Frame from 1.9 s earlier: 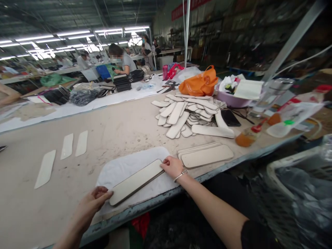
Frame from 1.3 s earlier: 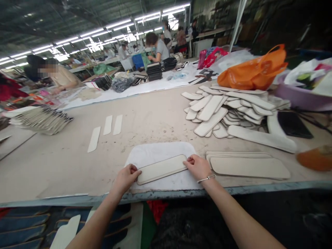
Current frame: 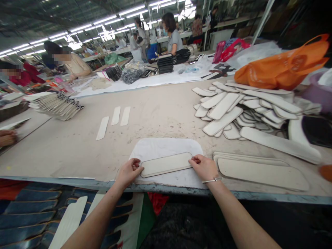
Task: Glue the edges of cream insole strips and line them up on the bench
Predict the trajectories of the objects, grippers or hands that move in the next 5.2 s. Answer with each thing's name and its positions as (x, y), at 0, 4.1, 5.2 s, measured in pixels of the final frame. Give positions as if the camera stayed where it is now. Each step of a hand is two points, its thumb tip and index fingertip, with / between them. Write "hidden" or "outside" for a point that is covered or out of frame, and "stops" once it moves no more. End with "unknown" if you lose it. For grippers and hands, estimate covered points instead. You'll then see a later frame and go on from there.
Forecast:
cream insole strip: (166, 164) (174, 160) hidden
beige dark-edged backing strip: (166, 166) (170, 176) hidden
left hand: (142, 167)/(140, 162) (152, 187)/(150, 174) unknown

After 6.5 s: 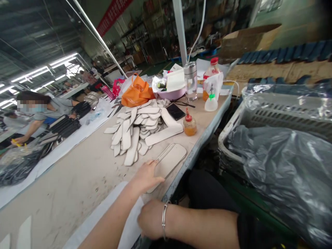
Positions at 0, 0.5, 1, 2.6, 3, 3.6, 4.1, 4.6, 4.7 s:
cream insole strip: (127, 148) (130, 122) stops
cream insole strip: (24, 234) (24, 234) (24, 234) outside outside (127, 222) (131, 217) (129, 222) (130, 220)
beige dark-edged backing strip: (167, 164) (142, 175) outside outside stops
left hand: (161, 176)/(156, 159) (132, 186)/(131, 188) outside unknown
right hand: (142, 237)/(147, 228) (132, 240)/(130, 241) (127, 240)/(118, 223) (120, 211)/(120, 209) (125, 213)/(128, 217) (133, 203)/(137, 204) stops

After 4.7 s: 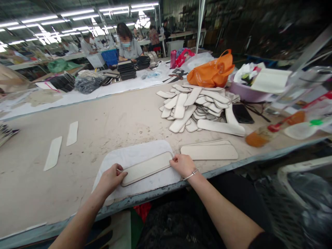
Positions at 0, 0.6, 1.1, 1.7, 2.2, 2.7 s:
left hand: (126, 172)/(122, 171) (125, 173)/(121, 173) (128, 175)/(126, 167) (136, 183)/(135, 166) (136, 184)/(135, 166) (134, 181)/(134, 166)
right hand: (172, 161)/(174, 163) (172, 161)/(174, 165) (171, 161)/(174, 165) (171, 162)/(175, 165) (135, 195)/(137, 170) (159, 171)/(163, 153)

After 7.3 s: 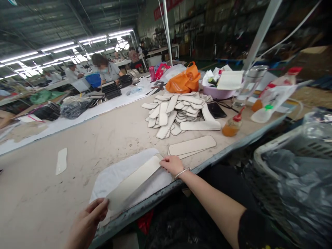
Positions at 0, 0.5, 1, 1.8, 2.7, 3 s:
cream insole strip: (134, 183) (142, 174) stops
left hand: (107, 201)/(109, 204) (123, 185)/(121, 190) (121, 185)/(120, 191) (119, 202)/(120, 195) (119, 202)/(122, 196) (117, 191)/(118, 186)

